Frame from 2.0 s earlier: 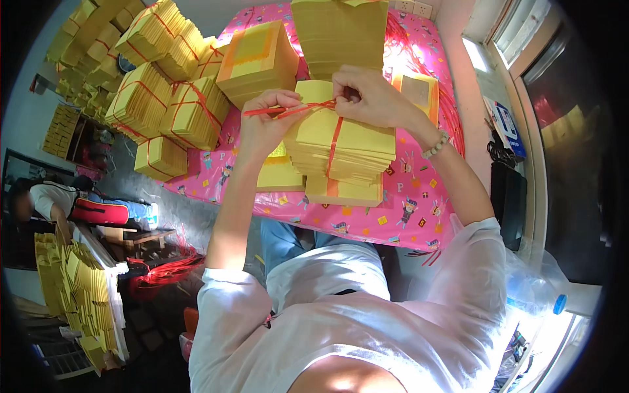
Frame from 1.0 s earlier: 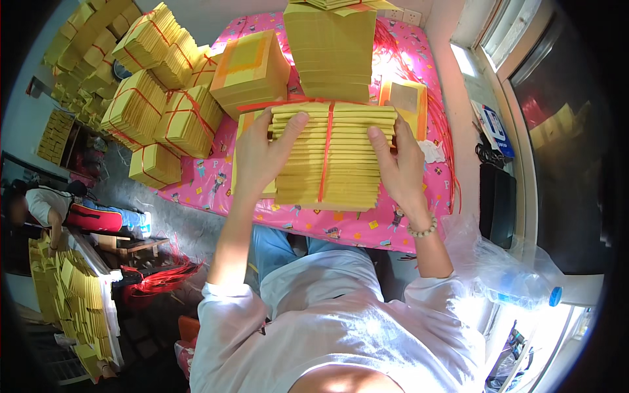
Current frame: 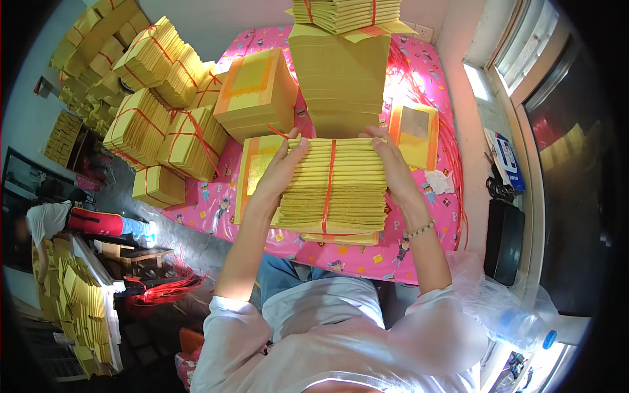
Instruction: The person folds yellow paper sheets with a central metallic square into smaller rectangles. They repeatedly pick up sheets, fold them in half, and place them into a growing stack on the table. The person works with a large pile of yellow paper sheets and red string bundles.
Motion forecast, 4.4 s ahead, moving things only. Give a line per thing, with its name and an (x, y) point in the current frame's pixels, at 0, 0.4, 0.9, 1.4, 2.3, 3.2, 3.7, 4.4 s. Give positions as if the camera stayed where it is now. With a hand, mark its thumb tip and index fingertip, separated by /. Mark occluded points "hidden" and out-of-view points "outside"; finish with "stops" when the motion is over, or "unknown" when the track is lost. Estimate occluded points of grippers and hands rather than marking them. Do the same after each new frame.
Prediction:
bundle of folded yellow paper tied with red string: (332, 185) (331, 185) (331, 185) (329, 175) (329, 173) (354, 185) stops
left hand: (306, 140)/(297, 132) (303, 139)/(302, 134) (300, 143)/(291, 132) (381, 196)/(370, 147) (264, 195)/(251, 153) (357, 137)/(347, 119) (357, 141)/(349, 129) (355, 143)/(348, 131)
right hand: (376, 139)/(365, 131) (379, 140)/(365, 130) (389, 138)/(372, 134) (383, 147)/(372, 135) (386, 133)/(378, 143) (374, 119)/(366, 113) (366, 125)/(357, 130) (365, 122)/(353, 124)

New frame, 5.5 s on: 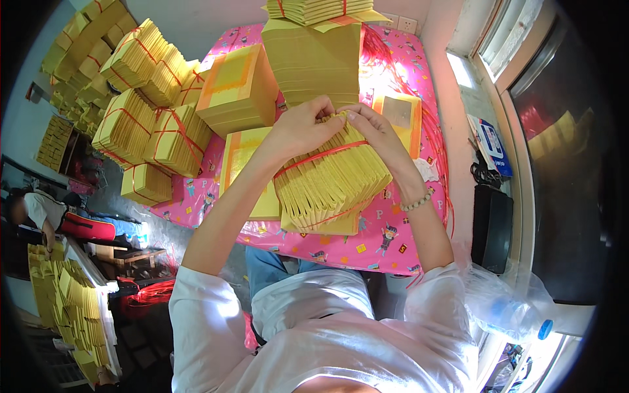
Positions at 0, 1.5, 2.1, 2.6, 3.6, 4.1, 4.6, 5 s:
left hand: (345, 121)/(327, 122) (315, 130)/(312, 132) (313, 128)/(313, 129) (311, 125)/(311, 129) (316, 125)/(313, 130) (353, 128)/(343, 114) stops
right hand: (350, 114)/(338, 115) (330, 136)/(325, 123) (334, 129)/(327, 119) (340, 123)/(329, 120) (345, 117)/(332, 115) (357, 117)/(352, 121) (357, 111)/(352, 116) (357, 109)/(352, 113)

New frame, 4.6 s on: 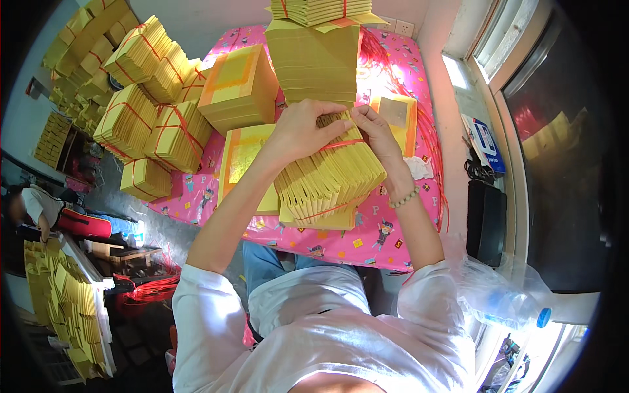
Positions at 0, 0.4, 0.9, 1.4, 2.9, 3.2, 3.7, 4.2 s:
bundle of folded yellow paper tied with red string: (327, 169) (327, 167) (328, 168) (323, 166) (299, 189) stops
left hand: (348, 125)/(340, 110) (349, 124)/(338, 110) (351, 128)/(338, 113) (277, 104)/(281, 100) (278, 215)/(276, 197) (293, 231)/(282, 189) (304, 226)/(268, 172) (304, 228)/(270, 174)
right hand: (354, 108)/(350, 113) (354, 106)/(350, 110) (354, 109)/(350, 113) (392, 162)/(371, 147) (336, 237)/(324, 201) (339, 235)/(333, 216) (334, 226)/(330, 214) (333, 228)/(328, 218)

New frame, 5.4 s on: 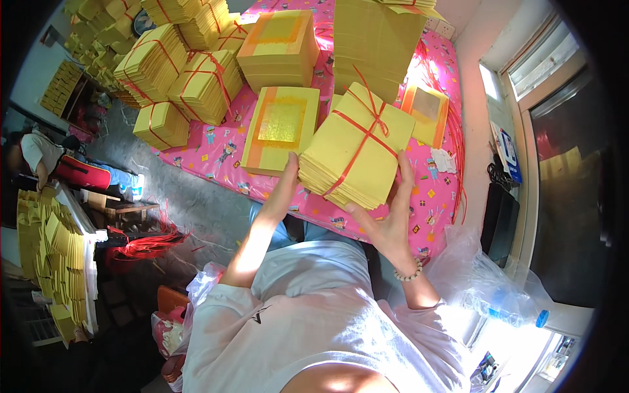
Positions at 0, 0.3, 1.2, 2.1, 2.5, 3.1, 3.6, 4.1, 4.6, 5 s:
bundle of folded yellow paper tied with red string: (355, 147) (361, 133) (359, 100) (361, 133) stops
left hand: (289, 152)/(311, 145) (275, 141)/(308, 129) (296, 80)/(312, 79) (299, 95)/(302, 101) (338, 103)/(316, 89) (344, 111)/(324, 87) (340, 91)/(335, 86) (338, 83)/(339, 90) (335, 84)/(337, 93) (313, 88)/(318, 86)
right hand: (354, 202)/(402, 152) (393, 171)/(413, 135) (431, 139)/(383, 143) (437, 153)/(420, 163) (399, 114)/(397, 95) (399, 126)/(400, 99) (397, 107)/(396, 96) (399, 100)/(386, 99) (396, 101)/(387, 101) (413, 107)/(401, 98)

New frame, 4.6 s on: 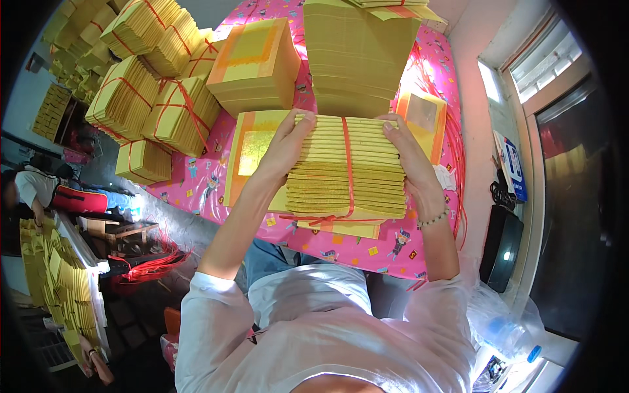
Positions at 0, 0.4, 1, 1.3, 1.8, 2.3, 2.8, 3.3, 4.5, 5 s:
left hand: (313, 112)/(317, 120) (287, 121)/(296, 112) (306, 148)/(292, 160) (311, 145)/(288, 160) (306, 145)/(290, 162) (318, 119)/(305, 103) (302, 135)/(286, 115) (307, 149)/(298, 122) (308, 181)/(287, 149) (310, 149)/(295, 123)
right hand: (386, 125)/(376, 124) (407, 130)/(393, 117) (408, 148)/(395, 131) (399, 141)/(387, 131) (401, 140)/(381, 134) (397, 129)/(385, 119) (402, 141)/(390, 123) (396, 148)/(385, 124) (397, 180)/(394, 174) (382, 150)/(379, 123)

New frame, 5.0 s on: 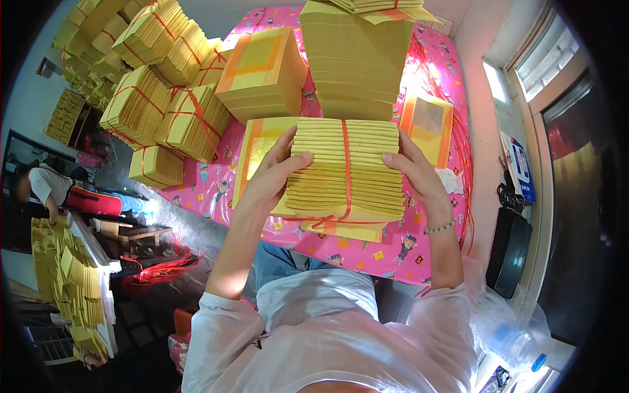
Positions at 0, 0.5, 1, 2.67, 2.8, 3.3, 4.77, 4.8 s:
bundle of folded yellow paper tied with red string: (345, 170) (347, 171) (348, 171) (349, 171) (349, 170) (346, 170) (355, 134) (357, 134)
left hand: (311, 154)/(299, 129) (314, 158)/(301, 126) (276, 134)/(283, 120) (303, 108)/(316, 101) (316, 110)/(320, 98) (275, 139)/(299, 127) (253, 134)/(299, 166) (253, 136)/(299, 166)
right hand: (383, 154)/(381, 127) (387, 159)/(380, 127) (420, 152)/(405, 130) (402, 113)/(369, 121) (402, 113)/(370, 116) (419, 198)/(412, 163) (407, 96)/(395, 109) (410, 97)/(396, 106)

